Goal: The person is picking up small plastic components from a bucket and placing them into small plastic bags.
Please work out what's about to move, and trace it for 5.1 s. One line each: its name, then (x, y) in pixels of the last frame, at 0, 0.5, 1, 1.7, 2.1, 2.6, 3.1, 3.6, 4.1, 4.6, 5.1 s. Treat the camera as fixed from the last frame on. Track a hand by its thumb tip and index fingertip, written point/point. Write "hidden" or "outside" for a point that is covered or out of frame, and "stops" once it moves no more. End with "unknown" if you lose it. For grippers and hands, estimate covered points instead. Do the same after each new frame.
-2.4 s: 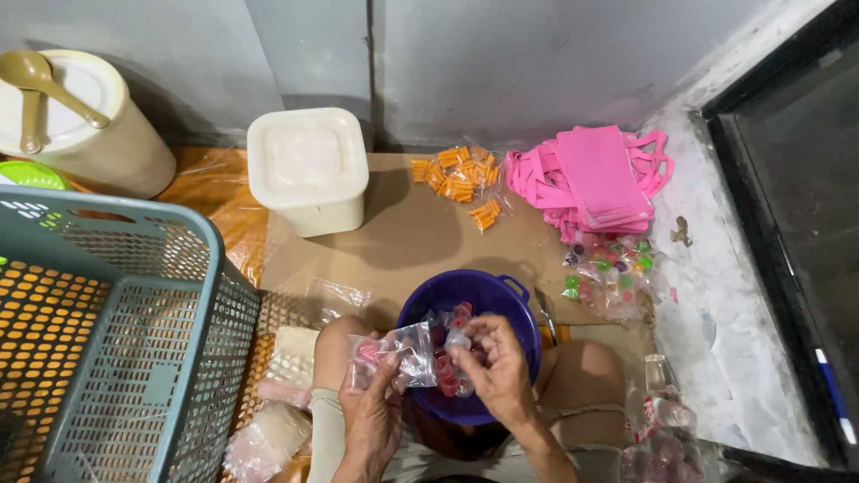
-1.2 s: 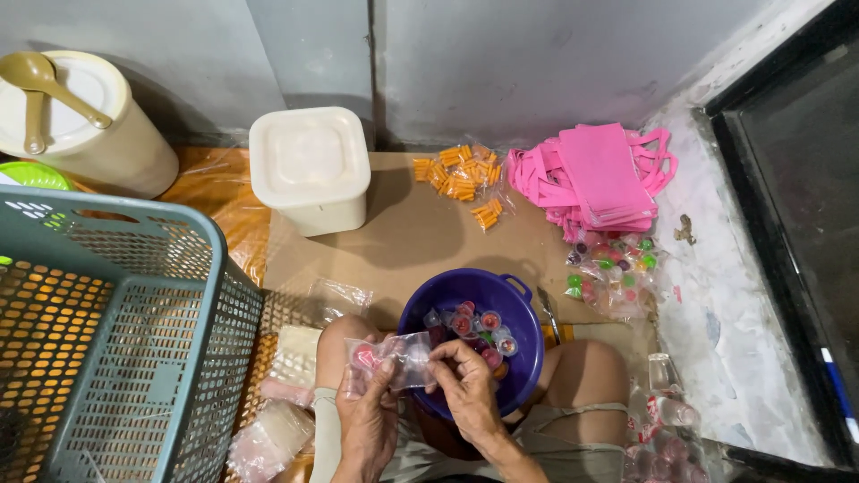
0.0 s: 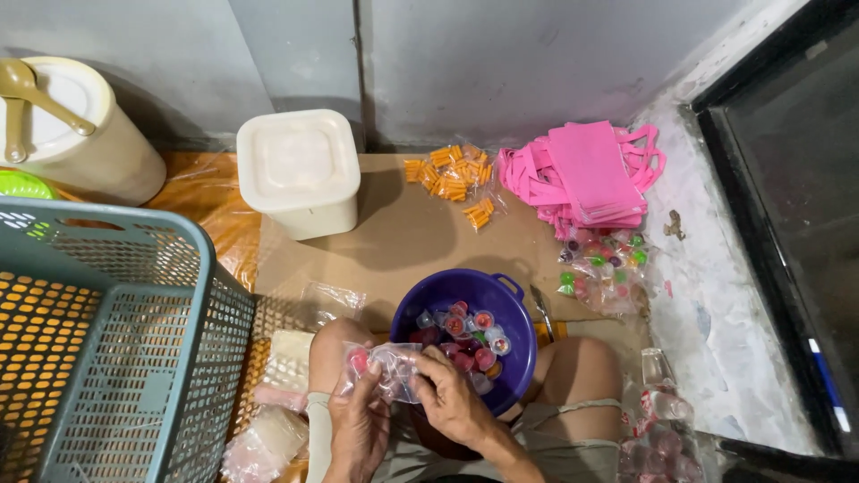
small clear plastic bag: (383, 372) (384, 368) (387, 364) (390, 361) (385, 361) (398, 360) (420, 379) stops
left hand: (379, 365)/(373, 344) (376, 365)/(367, 344) (379, 358)/(374, 347) (385, 355)/(372, 336) (378, 357)/(369, 337) (389, 372)/(387, 346) (407, 354)/(410, 358) (410, 356)/(416, 356) (409, 356)/(414, 356) (415, 356)/(405, 337) (419, 358)/(406, 338)
right hand: (415, 377)/(393, 348) (470, 356)/(483, 341) (465, 349)/(462, 337) (439, 359)/(439, 354) (429, 359)/(411, 357) (425, 371)/(419, 362) (438, 358)/(448, 339) (446, 350)/(456, 339) stops

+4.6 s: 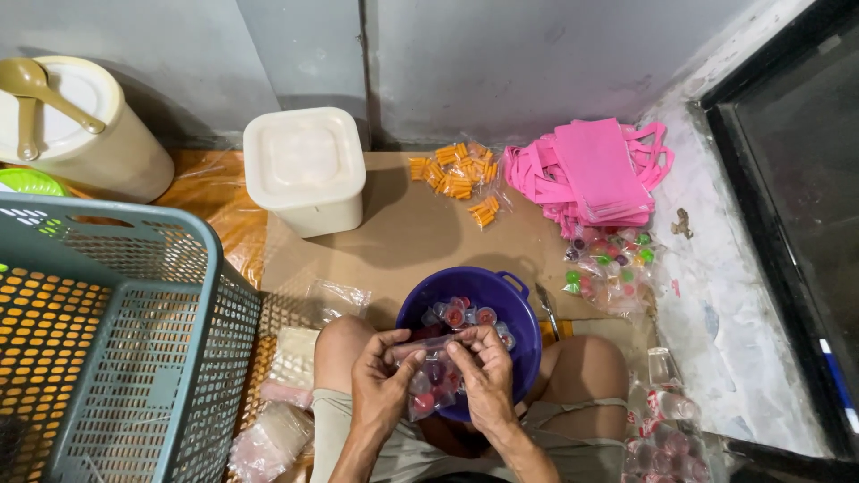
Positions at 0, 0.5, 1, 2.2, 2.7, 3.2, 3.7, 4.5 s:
small clear plastic bag: (431, 377) (429, 380) (424, 381) (455, 359) (470, 381) hidden hidden hidden
left hand: (420, 353)/(410, 335) (424, 356)/(411, 335) (422, 357)/(408, 336) (386, 355)/(378, 333) (451, 359)/(451, 365) (274, 351)/(276, 345) (240, 426)/(234, 425) (255, 451)/(245, 460)
right hand: (450, 345)/(459, 340) (445, 348)/(458, 339) (433, 351)/(450, 338) (485, 342)/(497, 340) (469, 392)/(471, 357) (644, 343)/(647, 333) (616, 361)/(621, 359) (609, 361)/(605, 359)

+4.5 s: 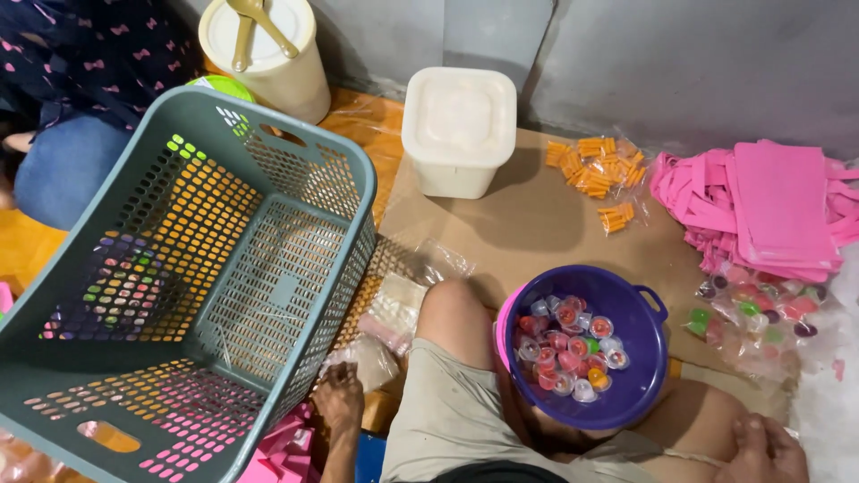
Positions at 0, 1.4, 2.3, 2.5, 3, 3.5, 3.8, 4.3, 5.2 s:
small clear plastic bag: hidden (549, 380) (533, 352) (531, 365) (509, 346) (515, 336) (508, 327) (527, 332) (508, 318)
red jelly cup: hidden hidden hidden hidden hidden hidden (590, 322) (549, 331) (522, 319)
left hand: (349, 370)/(339, 374) (526, 344)/(527, 349) (553, 367)/(539, 364) (565, 390)/(543, 350) (512, 337)/(512, 335) (521, 323)/(521, 321) (513, 315)/(514, 316) (554, 337)/(531, 311) (520, 316)/(512, 297)
right hand: (753, 419)/(745, 414) (581, 395)/(576, 389) (556, 381)/(571, 360) (578, 372)/(569, 359) (586, 336)/(588, 329) (571, 322)/(578, 313) (607, 332)/(602, 324) (566, 339)/(565, 336) (591, 348)/(588, 323)

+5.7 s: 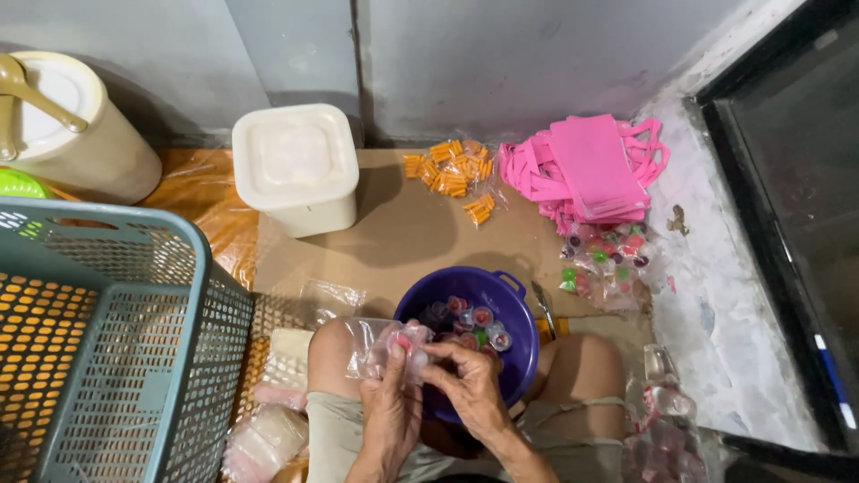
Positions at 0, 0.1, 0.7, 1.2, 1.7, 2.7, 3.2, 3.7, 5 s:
small clear plastic bag: (387, 350) (383, 350) (387, 349) (392, 352) (388, 347) (366, 355) (373, 354) (380, 357) (369, 352)
red jelly cup: (399, 343) (395, 343) (383, 336) (384, 338) (366, 330) (342, 346) (350, 345) (363, 346) (347, 341)
white jelly cup: (419, 358) (411, 359) hidden hidden hidden hidden hidden hidden (346, 363)
red jelly cup: hidden hidden hidden hidden hidden hidden (432, 344) (413, 356) hidden
left hand: (396, 345)/(394, 323) (394, 348)/(395, 322) (408, 355)/(397, 326) (391, 352)/(399, 327) (382, 349)/(379, 319) (378, 349)/(360, 340) (389, 348)/(376, 341) (400, 353)/(390, 349) (387, 347)/(377, 335)
right hand: (420, 367)/(419, 344) (419, 365)/(417, 346) (417, 360)/(407, 352) (420, 365)/(397, 364) (418, 359)/(416, 377) (428, 366)/(422, 360) (430, 354)/(433, 335) (411, 367)/(416, 348) (459, 315)/(450, 305)

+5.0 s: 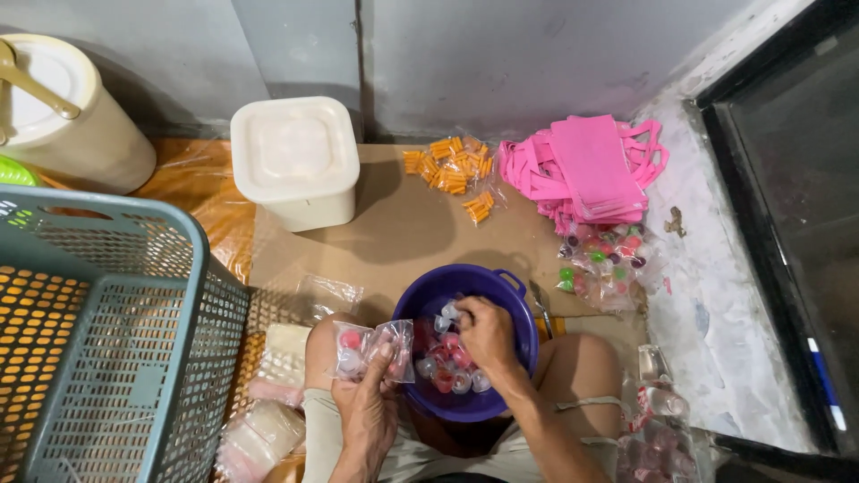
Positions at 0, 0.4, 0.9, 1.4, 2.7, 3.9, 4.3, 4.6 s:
small clear plastic bag: (373, 352) (388, 351) (379, 349) (385, 347) (386, 350) (387, 354) (410, 369) (417, 362)
red jelly cup: (350, 339) (364, 338) (357, 336) (365, 333) (368, 336) (361, 341) hidden hidden
white jelly cup: (452, 311) (427, 344) (409, 347) (411, 339) (405, 344) hidden hidden hidden
left hand: (391, 346)/(381, 333) (405, 347)/(396, 334) (400, 346)/(389, 336) (403, 347)/(399, 346) (382, 351)/(384, 321) (386, 351)/(378, 339) (396, 378)/(393, 340) (401, 345)/(407, 357)
right hand: (462, 315)/(454, 305) (439, 348)/(435, 343) (412, 356)/(415, 348) (423, 349)/(425, 347) (420, 353)/(423, 349) (407, 360)/(394, 343) (419, 359)/(419, 353) (428, 351)/(438, 329)

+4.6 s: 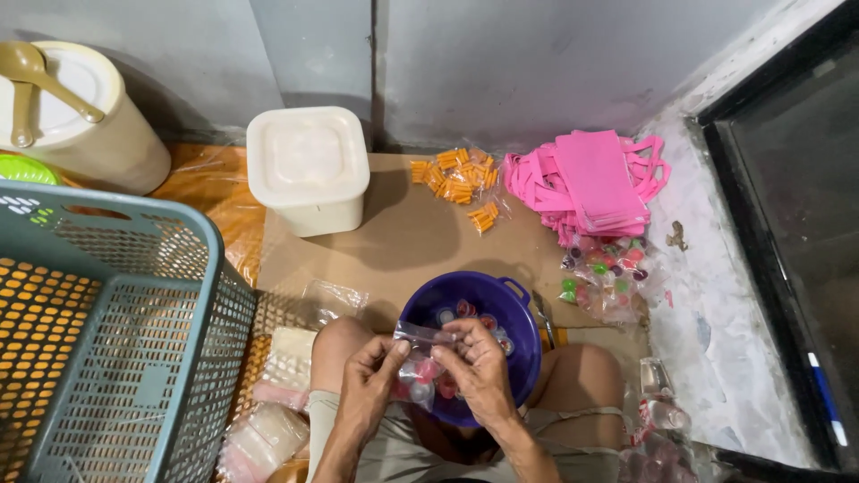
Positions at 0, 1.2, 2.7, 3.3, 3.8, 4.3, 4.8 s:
small clear plastic bag: (421, 362) (438, 368) (445, 383) (458, 384) (464, 378) hidden hidden
left hand: (406, 345)/(412, 357) (433, 355)/(433, 359) (417, 369)/(409, 362) (445, 379)/(448, 380) (439, 356)/(458, 352) (276, 352)/(294, 353) (252, 426)/(254, 406)
right hand: (433, 352)/(442, 331) (445, 344)/(461, 337) (476, 367)/(488, 353) (472, 365)/(491, 354) (470, 394)/(464, 374) (630, 342)/(629, 330) (586, 350)/(591, 344)

